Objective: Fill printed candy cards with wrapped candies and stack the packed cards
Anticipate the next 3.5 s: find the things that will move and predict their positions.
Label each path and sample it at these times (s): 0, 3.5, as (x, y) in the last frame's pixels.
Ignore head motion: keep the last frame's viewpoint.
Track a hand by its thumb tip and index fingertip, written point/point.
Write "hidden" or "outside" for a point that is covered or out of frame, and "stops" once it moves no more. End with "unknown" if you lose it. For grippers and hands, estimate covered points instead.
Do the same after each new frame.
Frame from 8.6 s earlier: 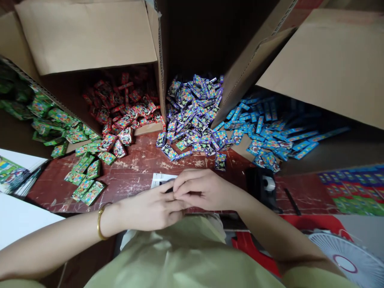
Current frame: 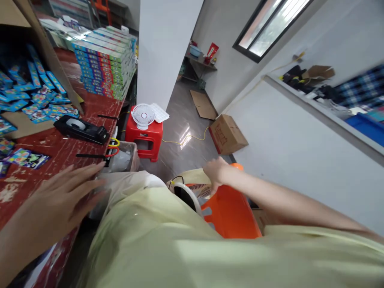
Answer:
yellow striped cloth bag: (196, 184) (112, 229)
left hand: (97, 195)/(105, 181) (94, 258)/(90, 258)
right hand: (210, 183)/(210, 173) (140, 138)/(146, 140)

